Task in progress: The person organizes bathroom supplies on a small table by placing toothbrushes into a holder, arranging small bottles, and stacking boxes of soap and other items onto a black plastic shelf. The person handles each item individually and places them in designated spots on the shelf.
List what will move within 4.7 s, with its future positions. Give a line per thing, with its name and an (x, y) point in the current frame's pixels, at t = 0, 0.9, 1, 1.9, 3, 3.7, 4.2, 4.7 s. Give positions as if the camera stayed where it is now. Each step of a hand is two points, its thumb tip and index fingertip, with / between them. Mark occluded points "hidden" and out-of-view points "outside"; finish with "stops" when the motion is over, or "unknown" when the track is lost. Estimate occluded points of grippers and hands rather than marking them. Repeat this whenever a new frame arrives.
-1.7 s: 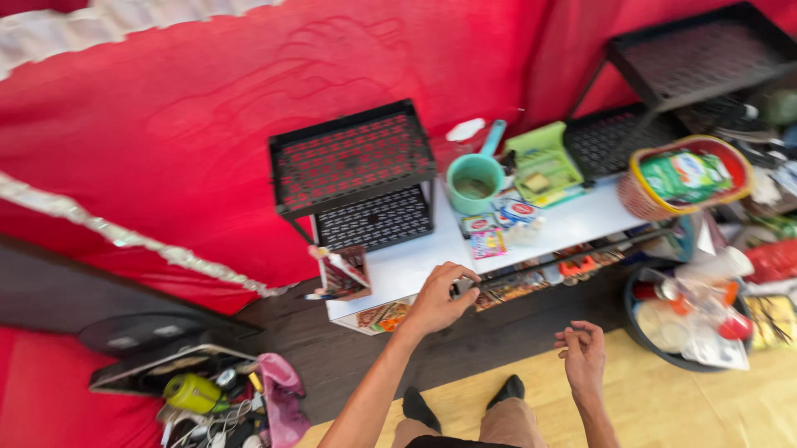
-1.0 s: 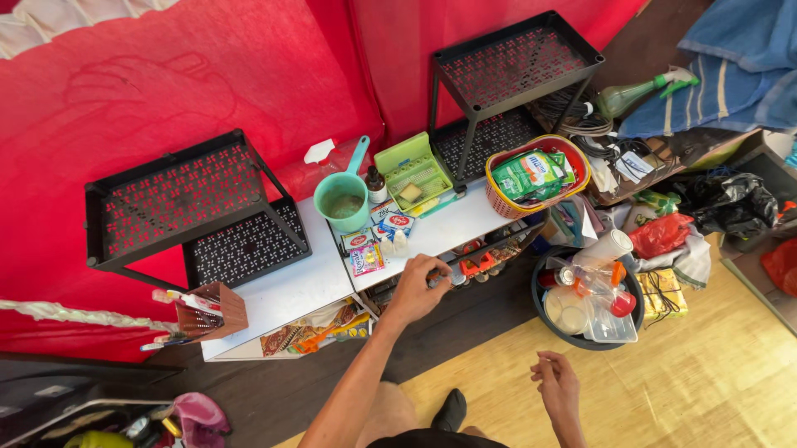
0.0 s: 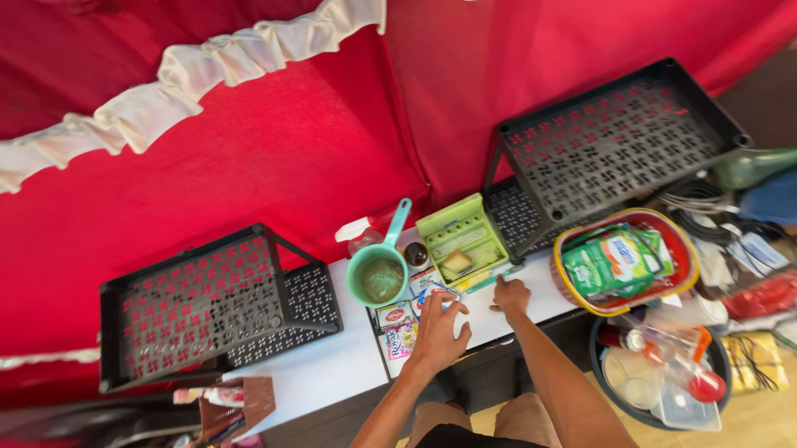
green toothbrush: (491, 280) (529, 328) (528, 332) outside (190, 417) (203, 429) (207, 418) (207, 418)
left hand: (467, 325)/(463, 313) (503, 353)/(494, 342) (501, 365)/(491, 356) outside outside outside outside/(194, 440) (162, 441)/(176, 423)
right hand: (497, 273)/(497, 288) (527, 317)/(529, 323) (524, 323)/(525, 326) outside (180, 425)/(177, 418) (193, 424)/(192, 423) (214, 404)/(213, 394) (242, 438)/(246, 370)

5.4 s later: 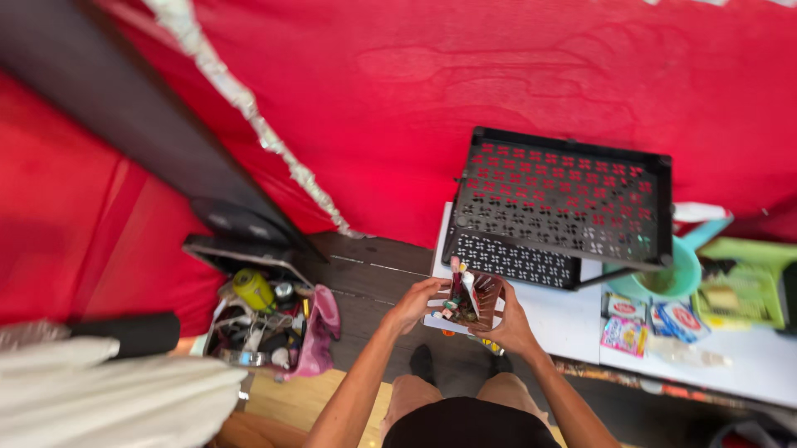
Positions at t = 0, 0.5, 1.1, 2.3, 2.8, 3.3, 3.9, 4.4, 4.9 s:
green toothbrush: (450, 307) (502, 341) outside hidden hidden hidden hidden hidden hidden
brown woven toothbrush holder: (474, 300) (523, 342) outside outside outside outside stops
left hand: (438, 283)/(453, 284) (493, 319)/(508, 321) outside outside outside outside outside (739, 407)/(744, 390) (751, 385)/(746, 358)
right hand: (467, 332)/(495, 276) (521, 377)/(564, 325) outside outside outside outside outside outside (717, 380)/(740, 343)

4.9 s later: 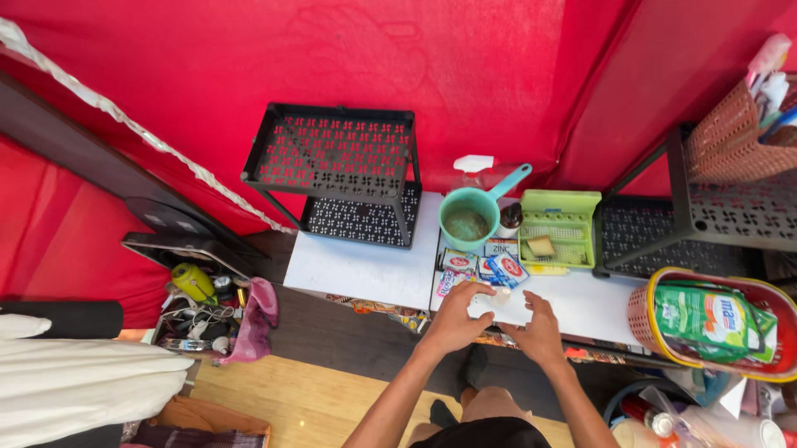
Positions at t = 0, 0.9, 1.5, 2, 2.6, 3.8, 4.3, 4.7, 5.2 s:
shorter clear spray bottle: (481, 304) (480, 283) (487, 284) (612, 302) (713, 215) (717, 166) stops
taller clear spray bottle: (512, 309) (518, 300) (536, 369) (662, 420) outside (772, 162) (786, 155) (765, 158) (765, 158)
left hand: (489, 317)/(490, 296) (468, 289)/(478, 259) (487, 290)/(496, 277) (635, 336)/(644, 307) (764, 250)/(773, 216) (779, 168)/(763, 147) (772, 168)/(752, 148) (624, 194)/(613, 173) (436, 247)/(431, 235)
right hand: (501, 324)/(526, 292) (504, 292)/(524, 288) (530, 364)/(552, 366) (668, 433)/(704, 435) outside outside outside (766, 226)/(793, 215) (528, 292)/(530, 296)

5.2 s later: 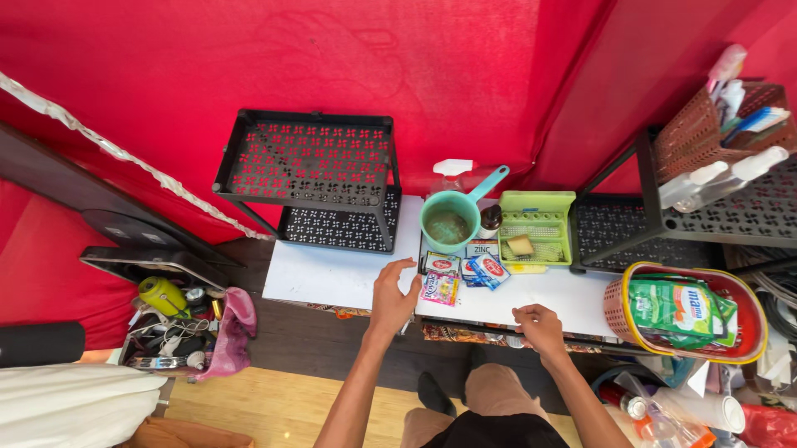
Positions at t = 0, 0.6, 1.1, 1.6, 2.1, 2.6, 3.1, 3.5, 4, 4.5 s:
amber pump bottle: (489, 220) (488, 221) (504, 228) (435, 250) (398, 249) (408, 262) (413, 271) (431, 261) (551, 286) (730, 292)
pink Royale sachet: (438, 289) (438, 289) (438, 289) (438, 289) (438, 289) (441, 279) (446, 281) (495, 275) (655, 362) outside
left hand: (419, 277)/(413, 264) (428, 268)/(429, 258) (429, 258)/(431, 249) (417, 269)/(429, 223) (402, 266)/(402, 232) (425, 278)/(415, 247) (435, 285)/(417, 255) (454, 279)/(439, 246) (582, 320)/(575, 271) (782, 335)/(772, 276)
right hand: (514, 311)/(516, 314) (480, 235)/(507, 204) (484, 230)/(505, 219) (411, 253)/(440, 237) (458, 295)/(470, 298) (448, 283)/(463, 287) (459, 284)/(462, 283) (499, 294)/(506, 284) (669, 381)/(663, 370) outside

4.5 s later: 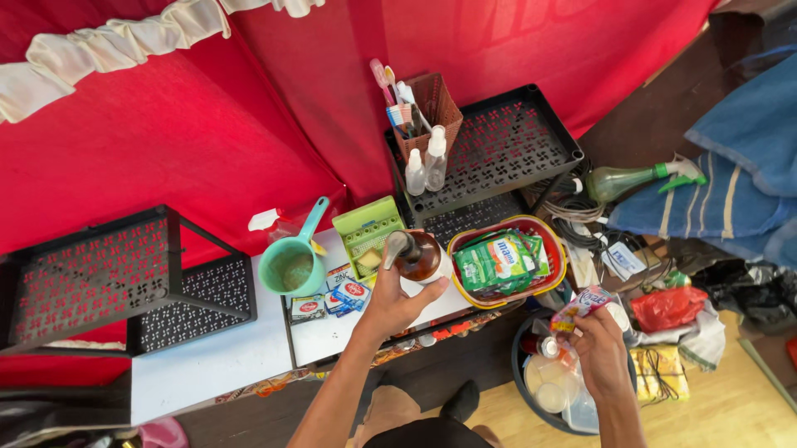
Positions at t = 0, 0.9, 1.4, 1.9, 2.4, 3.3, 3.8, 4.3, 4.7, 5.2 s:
amber pump bottle: (418, 259) (519, 182) (530, 109) (477, 106) (475, 100) (475, 86) stops
pink Royale sachet: (580, 309) (578, 192) (568, 116) (497, 100) (492, 95) (491, 129) (500, 121) stops
left hand: (444, 282)/(421, 237) (512, 214)/(508, 149) (515, 168)/(506, 147) (492, 192)/(481, 176) (502, 194)/(490, 181) (504, 198)/(493, 185) (476, 227)/(464, 214) (320, 335)/(313, 331) (253, 369)/(251, 365) (284, 355)/(281, 354)
right hand: (582, 319)/(575, 303) (526, 208)/(569, 171) (531, 127)/(575, 94) (482, 118)/(494, 81) (479, 123)/(492, 77) (505, 119)/(517, 114) (530, 125)/(543, 122) (426, 295)/(434, 301) (375, 318)/(384, 323) (355, 295)/(365, 300)

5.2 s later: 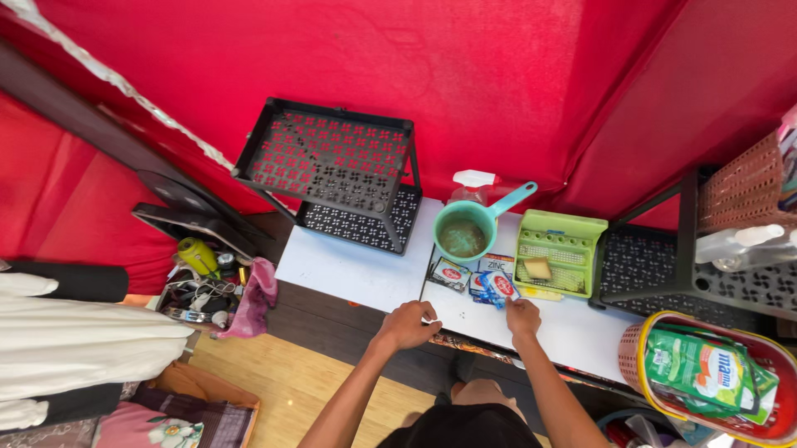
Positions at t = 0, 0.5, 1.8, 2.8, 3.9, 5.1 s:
blue Lifebuoy sachet: (502, 287) (545, 311) (633, 436) outside outside outside
blue Lifebuoy sachet: (482, 287) (480, 269) (522, 320) outside outside outside
left hand: (439, 326)/(432, 319) (474, 271)/(457, 274) (497, 330)/(488, 330) (775, 426)/(751, 417) outside outside
right hand: (504, 293)/(510, 302) (556, 323)/(555, 328) outside outside outside outside

